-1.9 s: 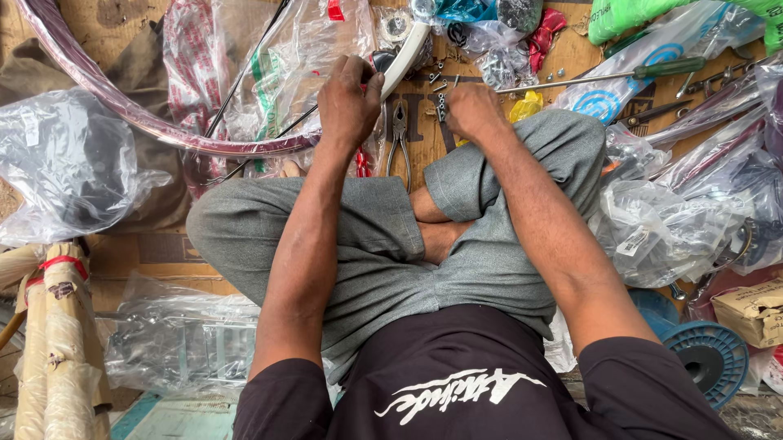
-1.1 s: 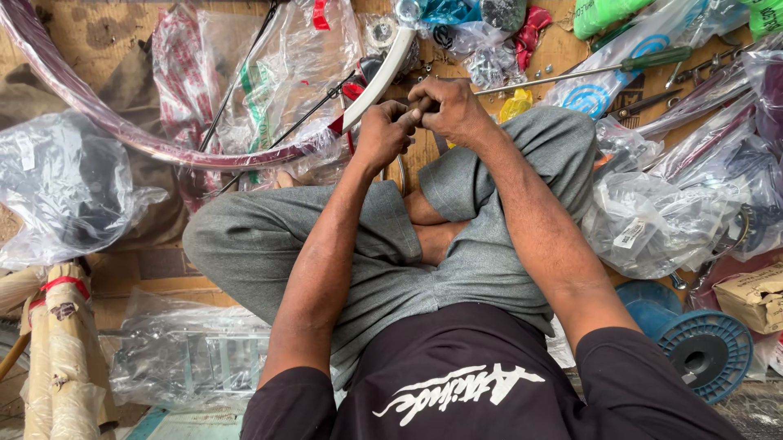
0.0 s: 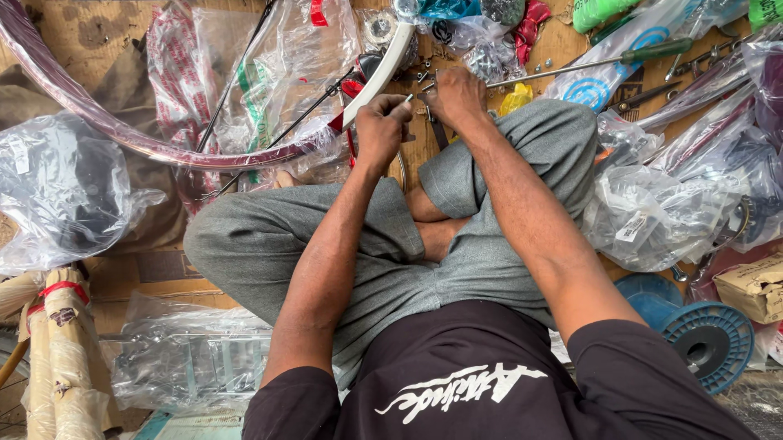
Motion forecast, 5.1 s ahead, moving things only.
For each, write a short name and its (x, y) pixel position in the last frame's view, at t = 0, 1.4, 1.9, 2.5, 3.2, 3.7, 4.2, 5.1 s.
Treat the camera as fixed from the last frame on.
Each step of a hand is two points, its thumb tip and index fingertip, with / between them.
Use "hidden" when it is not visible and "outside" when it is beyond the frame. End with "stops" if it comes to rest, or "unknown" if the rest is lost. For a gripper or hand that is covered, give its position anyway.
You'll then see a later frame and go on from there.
maroon bicycle mudguard with white tip: (132, 139) (132, 139) (132, 139) (132, 139) (132, 139) (133, 141) (135, 142) (109, 154)
small metal bolt: (407, 100) (409, 117) (424, 139) hidden hidden (395, 105) hidden hidden
left hand: (409, 101)/(411, 102) (406, 119)/(412, 125) (418, 132)/(434, 137) (386, 91)/(386, 89) (363, 78)/(353, 73) (359, 130)/(354, 110) (360, 127)/(361, 110) (374, 126)/(370, 112)
right hand: (437, 92)/(445, 89) (418, 112)/(415, 111) (427, 142)/(428, 134) (452, 98)/(453, 94) (438, 91)/(435, 87) (396, 107)/(393, 97) (391, 98)/(393, 90) (407, 104)/(404, 107)

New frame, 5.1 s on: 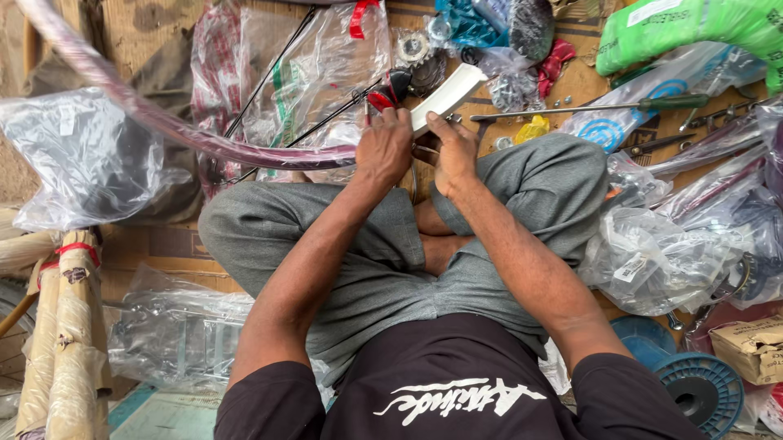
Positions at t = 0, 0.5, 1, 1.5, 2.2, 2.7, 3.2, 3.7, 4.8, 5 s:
maroon bicycle mudguard with white tip: (153, 119) (129, 228) (123, 197) (126, 246) (134, 205) (138, 205) (131, 199) (124, 213) (133, 188) (129, 194)
black wire mudguard stay: (303, 136) (303, 136) (303, 136) (303, 136) (303, 136) (303, 136) (303, 136) (300, 133) (470, 35) (480, 47)
left hand: (397, 135)/(395, 121) (381, 137)/(376, 110) (375, 132)/(373, 121) (379, 122)/(373, 103) (395, 138)/(388, 118) (391, 141)/(389, 117) (402, 151)/(389, 113) (400, 141)/(395, 118) (420, 146)/(403, 114) (421, 147)/(401, 116)
right hand: (432, 117)/(428, 121) (409, 116)/(410, 127) (412, 113)/(414, 125) (404, 115)/(411, 117) (420, 121)/(417, 126) (426, 125)/(426, 128) (414, 129)/(419, 120) (405, 104)/(405, 103) (455, 12)/(461, 8) (476, 24)/(474, 24)

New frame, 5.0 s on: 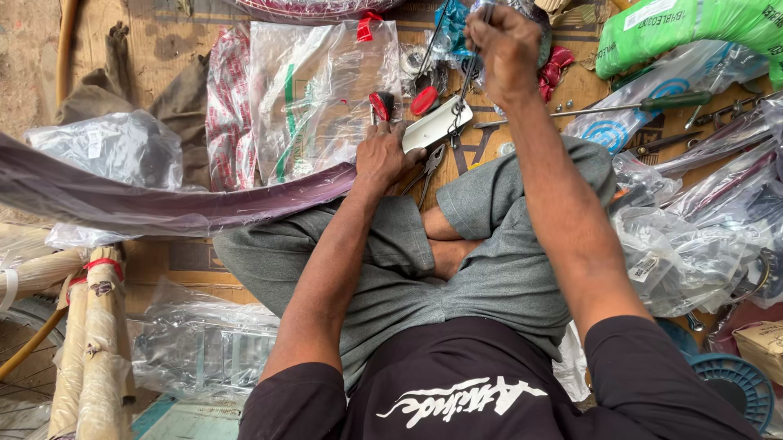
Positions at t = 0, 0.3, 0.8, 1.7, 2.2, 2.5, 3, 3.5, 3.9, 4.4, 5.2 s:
maroon bicycle mudguard with white tip: (147, 213) (148, 211) (153, 206) (159, 205) (158, 205) (160, 190) (168, 160) (183, 138) (187, 125) stops
black wire mudguard stay: (475, 51) (499, 48) (481, 51) (527, 48) (530, 47) (531, 49) (546, 45) (549, 45) (531, 43) (512, 40) (504, 41)
left hand: (426, 152)/(404, 124) (426, 153)/(405, 123) (424, 153)/(410, 124) (427, 148)/(406, 116) (429, 148)/(402, 122) (430, 147)/(403, 126) (426, 138)/(397, 132) (425, 132)/(406, 141) (373, 82)/(371, 86) (407, 70)/(412, 73) (379, 51)/(387, 61)
right hand: (472, 29)/(470, 29) (494, 36)/(505, 49) (479, 53)/(482, 51) (489, 46)/(491, 40) (501, 45)/(504, 37) (496, 50)/(499, 43) (512, 39)/(512, 35) (513, 41)/(513, 37) (497, 43)/(499, 38) (480, 50)/(480, 46) (489, 43)/(487, 40)

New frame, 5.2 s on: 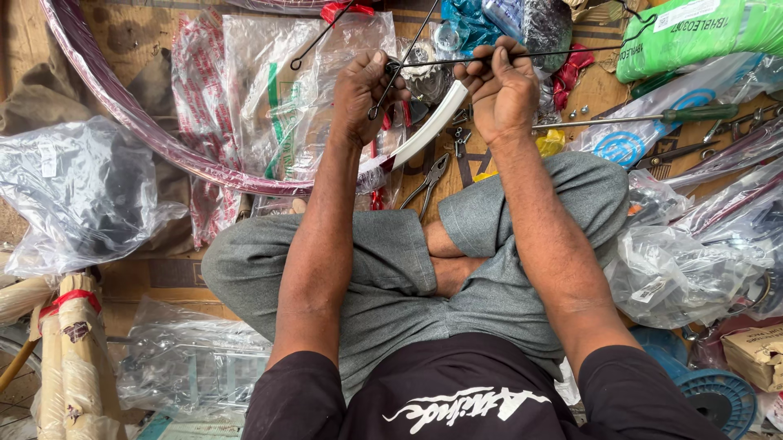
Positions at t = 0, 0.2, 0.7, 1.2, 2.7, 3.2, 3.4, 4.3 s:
black wire mudguard stay: (526, 55) (527, 51) (527, 55) (540, 46) (620, 50) (471, 86) (457, 66) (626, 94)
left hand: (377, 51)/(386, 62) (383, 52)/(389, 69) (386, 67)/(370, 77) (374, 55)/(378, 69) (200, 58)/(214, 44) (378, 103)/(385, 64) (353, 74)/(357, 49) (478, 155)/(489, 127)
right hand: (502, 47)/(500, 43) (504, 47)/(501, 41) (489, 54)/(490, 51) (498, 44)/(499, 37) (567, 32)/(569, 30) (456, 104)/(452, 78) (453, 99)/(441, 81) (651, 54)/(607, 43)

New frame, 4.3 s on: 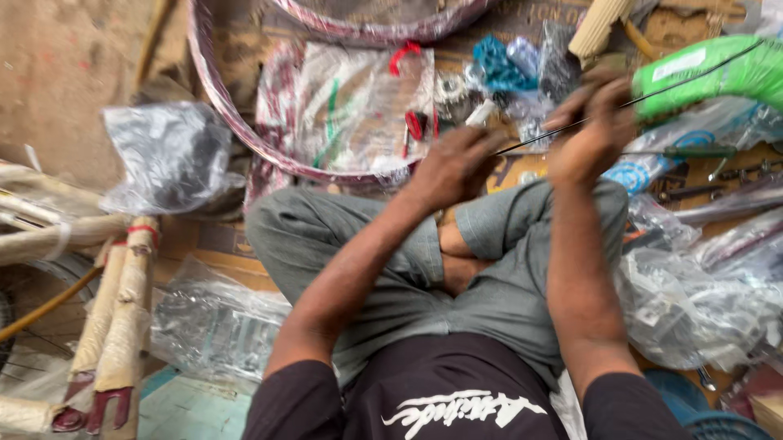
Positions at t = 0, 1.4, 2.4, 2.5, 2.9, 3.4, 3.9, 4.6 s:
maroon bicycle mudguard with white tip: (242, 132) (256, 135) (144, 178) (148, 178) (179, 188) (185, 192) (189, 198) (187, 205)
black wire mudguard stay: (606, 111) (542, 135) stops
left hand: (493, 164)/(501, 137) (436, 173)/(438, 161) (374, 159)/(366, 147) (378, 159)/(367, 144) (392, 153)/(378, 132) (386, 147)/(376, 127) stops
right hand: (623, 83)/(593, 78) (471, 156)/(469, 162) (399, 137)/(395, 146) (402, 135)/(401, 144) (414, 128)/(413, 136) (411, 130)/(410, 130) (411, 125)/(402, 130) (406, 137)/(410, 139)

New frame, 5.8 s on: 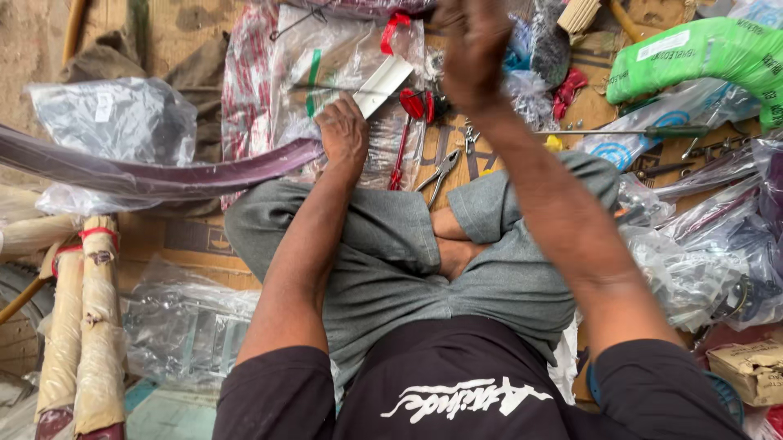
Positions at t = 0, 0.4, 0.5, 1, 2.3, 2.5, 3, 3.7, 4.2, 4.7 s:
maroon bicycle mudguard with white tip: (137, 180) (130, 169) (131, 171) (131, 174) (148, 160) (140, 165) (256, 184) stops
black wire mudguard stay: (434, 61) (362, 53) (360, 58) (364, 58) outside outside (566, 118) outside outside outside
left hand: (351, 118)/(344, 91) (355, 114)/(343, 90) (355, 116)/(345, 90) (355, 120)/(344, 90) (366, 110)/(352, 97) (365, 105)/(351, 85) (440, 136)/(449, 84) (430, 75)/(416, 40) (433, 88)/(422, 49) (426, 95)/(431, 47)
right hand: (440, 9)/(435, 7) (392, 2)/outside (392, 6)/(384, 5) (398, 5)/(389, 6) outside outside outside (447, 161)/(442, 149) (437, 139)/(454, 122) (417, 127)/(414, 123)

